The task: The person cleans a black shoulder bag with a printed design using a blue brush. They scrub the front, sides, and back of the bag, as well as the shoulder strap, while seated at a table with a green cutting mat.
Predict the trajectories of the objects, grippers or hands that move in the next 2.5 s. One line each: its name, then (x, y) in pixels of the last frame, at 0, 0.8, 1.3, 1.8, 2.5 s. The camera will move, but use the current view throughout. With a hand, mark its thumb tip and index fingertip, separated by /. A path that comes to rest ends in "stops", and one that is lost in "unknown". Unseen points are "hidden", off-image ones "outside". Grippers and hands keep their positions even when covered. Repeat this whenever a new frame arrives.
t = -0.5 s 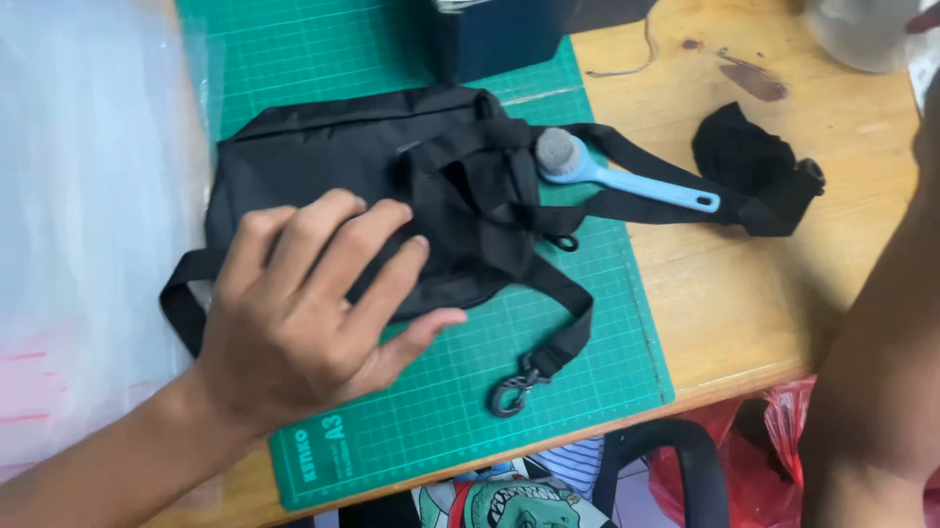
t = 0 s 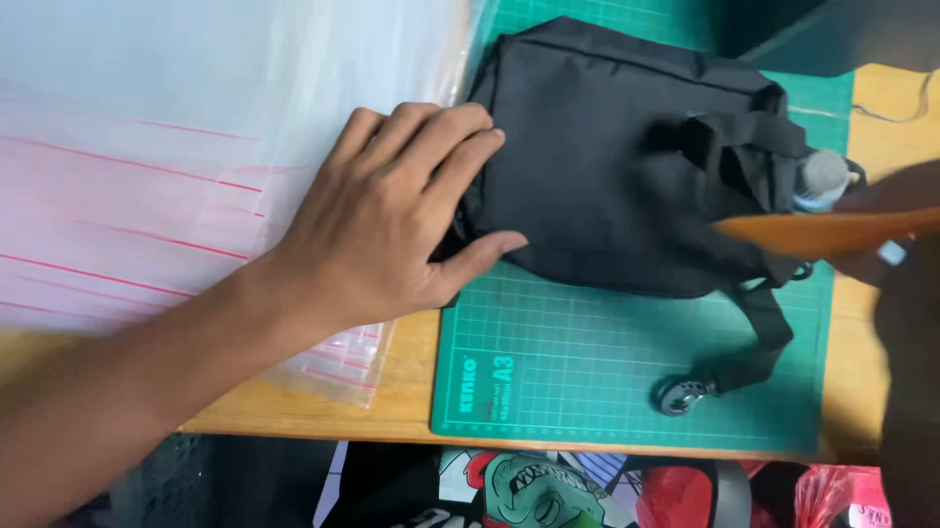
orange plastic scraper: hidden (637, 92) (645, 109) (639, 115) (650, 131)
left hand: (525, 240)/(495, 138) (536, 227)/(503, 125) stops

